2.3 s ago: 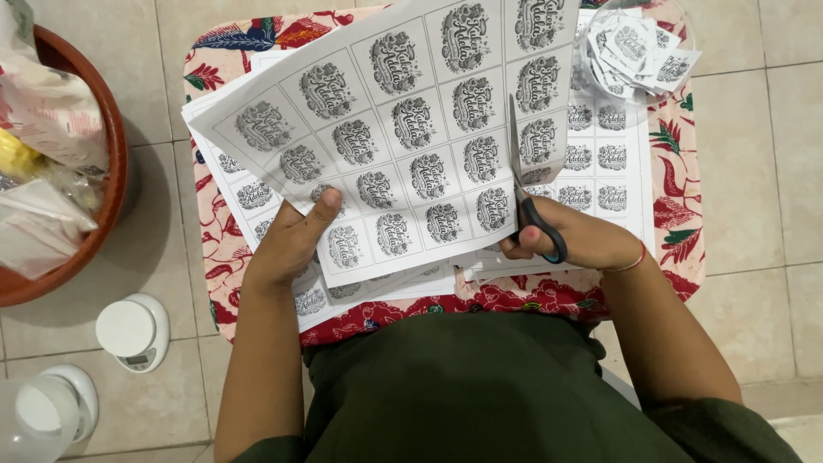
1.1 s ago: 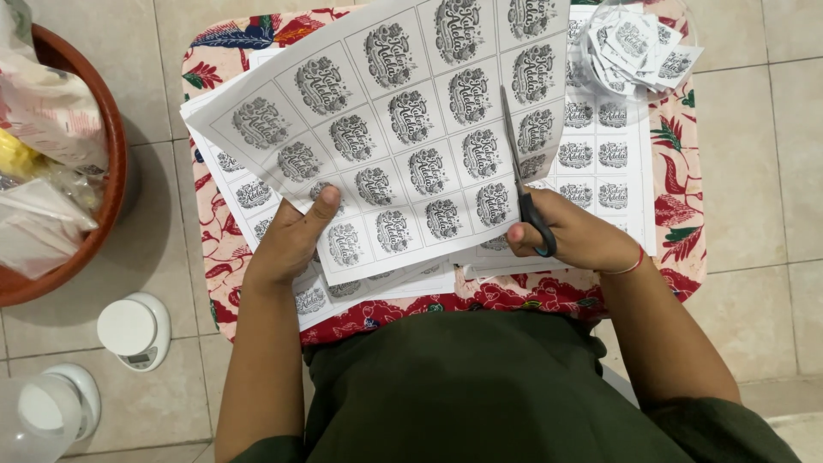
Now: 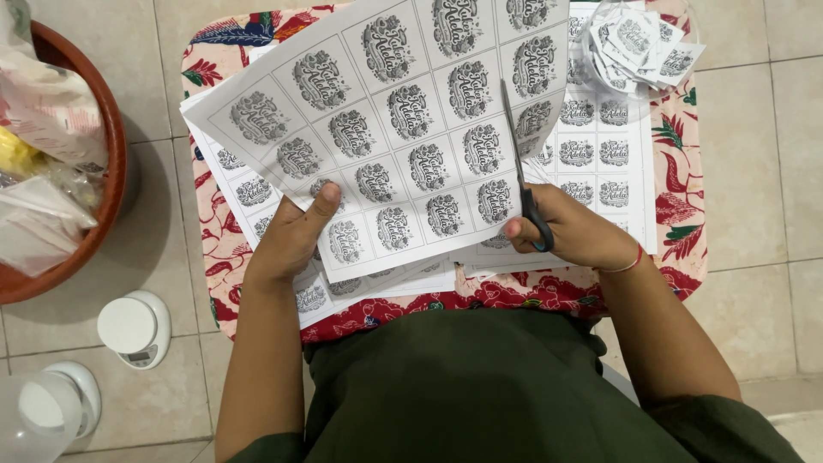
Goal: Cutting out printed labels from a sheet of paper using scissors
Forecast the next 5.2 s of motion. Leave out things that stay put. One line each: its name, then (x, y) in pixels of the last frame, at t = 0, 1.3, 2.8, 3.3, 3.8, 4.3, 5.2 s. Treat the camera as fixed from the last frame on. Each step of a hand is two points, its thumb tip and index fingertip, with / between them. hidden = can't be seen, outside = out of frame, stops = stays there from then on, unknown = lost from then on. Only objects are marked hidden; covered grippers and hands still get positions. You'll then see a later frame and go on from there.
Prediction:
black-handled scissors: (525, 188) (527, 189) (531, 171) stops
printed label sheet: (403, 122) (418, 145) (427, 170) (427, 169) (426, 168) (426, 168) (436, 180)
left hand: (331, 185)/(340, 150) (335, 195)/(354, 166) (353, 219)/(379, 196) (350, 216)/(378, 199) (350, 214)/(377, 198) (349, 219)/(375, 198) (347, 223)/(372, 201)
right hand: (497, 228)/(515, 239) (524, 214)/(515, 246) (517, 201)/(522, 221) (514, 201)/(520, 218) (509, 200)/(517, 215) (506, 199)/(521, 217) (514, 190)/(520, 216)

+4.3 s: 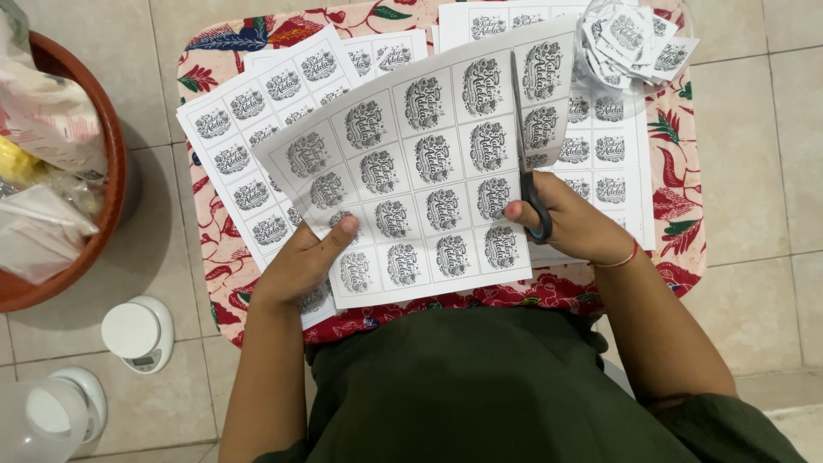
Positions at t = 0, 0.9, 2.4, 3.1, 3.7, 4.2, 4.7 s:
black-handled scissors: (523, 167) (528, 164) (530, 164) (525, 217) (511, 208) (522, 206) (510, 193)
printed label sheet: (422, 168) (432, 180) (400, 187) (340, 83) (352, 96) (322, 91) (350, 99)
left hand: (347, 221)/(372, 200) (345, 225)/(369, 203) (346, 211)/(360, 186) (307, 143)/(323, 140) (314, 161)/(322, 154) (293, 149)/(305, 150) (302, 152)/(313, 152)
right hand: (502, 198)/(518, 215) (510, 189)/(518, 214) (533, 176)/(487, 192) (520, 257)/(495, 249) (504, 249)/(480, 239) (518, 253)/(489, 242) (498, 233)/(487, 223)

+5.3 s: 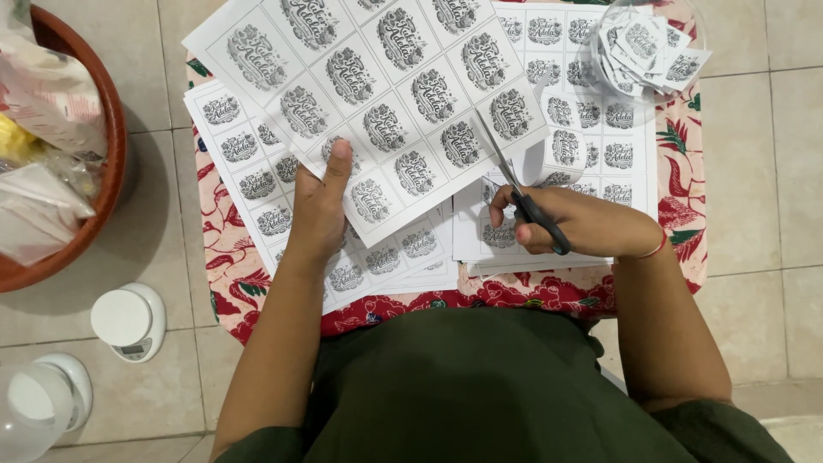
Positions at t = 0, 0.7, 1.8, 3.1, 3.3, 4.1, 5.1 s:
printed label sheet: (370, 98) (370, 98) (370, 98) (414, 112) (415, 116) (433, 129) (432, 126)
left hand: (322, 151)/(329, 148) (333, 155)/(338, 150) (332, 153)/(335, 136) (364, 161)/(374, 132) (365, 161)/(372, 129) (377, 177)/(387, 147) (377, 167)/(392, 139)
right hand: (505, 232)/(491, 223) (505, 232)/(489, 214) (501, 235)/(508, 237) (507, 233)/(510, 250) (514, 233)/(514, 246) (509, 222)/(480, 209) (505, 225)/(500, 224)

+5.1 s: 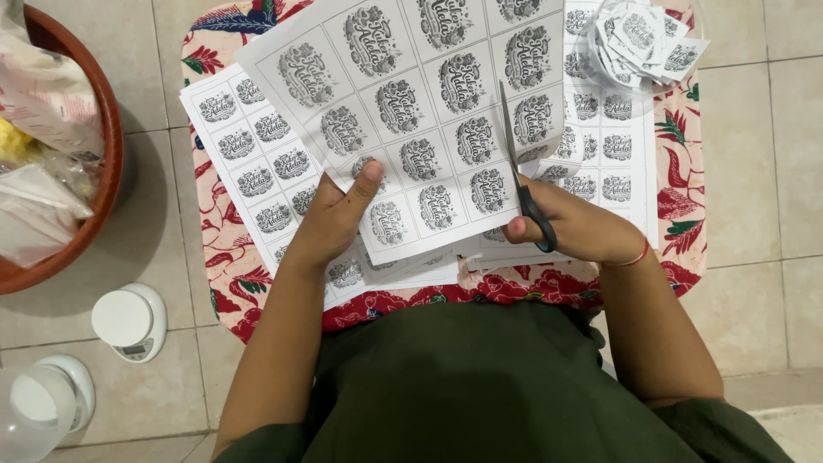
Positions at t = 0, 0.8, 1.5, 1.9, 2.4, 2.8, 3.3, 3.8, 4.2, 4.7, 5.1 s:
black-handled scissors: (521, 184) (520, 181) (519, 179) (519, 179) (520, 183) (524, 175) (528, 165) (527, 162) stops
printed label sheet: (428, 121) (426, 119) (425, 119) (425, 119) (430, 124) (446, 137) (451, 146) stops
left hand: (373, 163)/(389, 135) (370, 166)/(385, 143) (370, 165)/(386, 143) (368, 162)/(385, 135) (373, 165)/(382, 135) (380, 174)/(400, 144) (386, 180)/(415, 161) (392, 181)/(421, 172) (392, 185)/(418, 169) (394, 183)/(422, 176) (394, 182)/(422, 169)
right hand: (503, 220)/(498, 218) (489, 224)/(500, 227) (492, 222)/(509, 231) (493, 223)/(517, 236) (503, 222)/(526, 244) (517, 212)/(515, 231) (517, 196)/(507, 215) (528, 188)/(506, 195) (517, 183)/(493, 173) (519, 189)/(496, 172) (516, 192)/(494, 177)

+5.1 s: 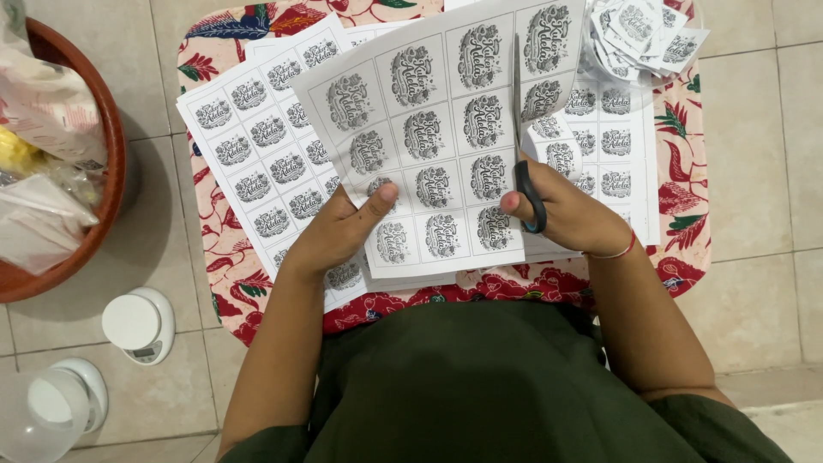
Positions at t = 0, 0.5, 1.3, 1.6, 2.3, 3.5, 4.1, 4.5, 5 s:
black-handled scissors: (521, 154) (520, 152) (522, 152) (522, 151) (528, 148) (541, 133) (541, 130) (540, 127) (536, 123)
printed label sheet: (446, 147) (445, 146) (444, 146) (443, 146) (456, 155) (452, 175) (451, 173) (450, 172) (445, 167)
left hand: (388, 184)/(417, 170) (386, 187)/(415, 178) (395, 179)/(424, 194) (392, 186)/(415, 206) (395, 185)/(424, 170) (401, 196)/(431, 178) (402, 194)/(433, 176) (402, 195)/(433, 174) (401, 190)/(426, 173)
right hand: (514, 190)/(493, 175) (516, 193)/(495, 180) (501, 193)/(497, 200) (497, 189)/(511, 208) (512, 187)/(521, 210) (527, 158)/(519, 184) (522, 155)/(522, 179) (514, 152)/(523, 180) (517, 148)/(508, 172)

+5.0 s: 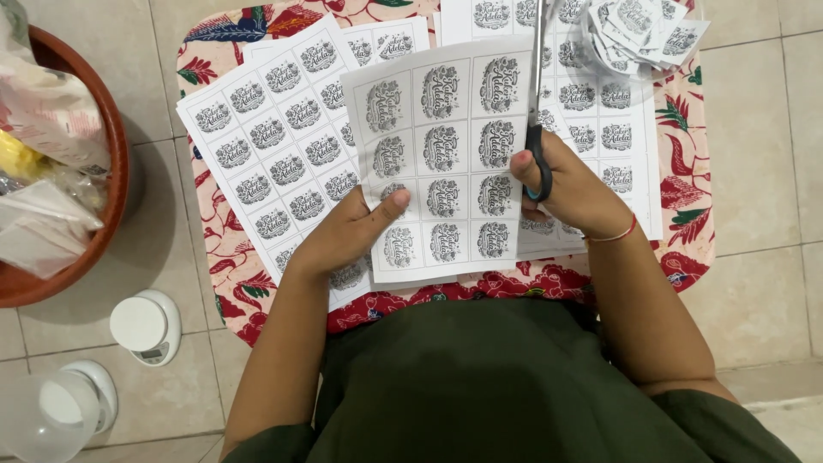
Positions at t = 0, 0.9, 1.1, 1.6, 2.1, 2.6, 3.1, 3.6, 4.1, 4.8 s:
black-handled scissors: (534, 120) (570, 127) (568, 128) (574, 128) (576, 129) (579, 130) (580, 129) (580, 129) (571, 161) (498, 205)
printed label sheet: (442, 166) (423, 136) (425, 137) (426, 138) (429, 138) (429, 137) (430, 135) (430, 132) (385, 87) (380, 88)
left hand: (398, 190)/(424, 172) (372, 181)/(397, 191) (376, 177)/(398, 200) (382, 176)/(399, 209) (383, 180)/(398, 216) (373, 178)/(387, 218) (381, 169)/(385, 220) (381, 170)/(382, 221) (353, 150)/(344, 210) (343, 150)/(363, 203)
right hand: (514, 145)/(507, 170) (496, 157)/(509, 160) (496, 156)/(512, 160) (500, 154)/(515, 158) (503, 151)/(517, 156) (502, 153)/(517, 159) (504, 149)/(520, 152) (504, 148)/(519, 150) (553, 215)/(531, 181) (492, 251)/(475, 221)

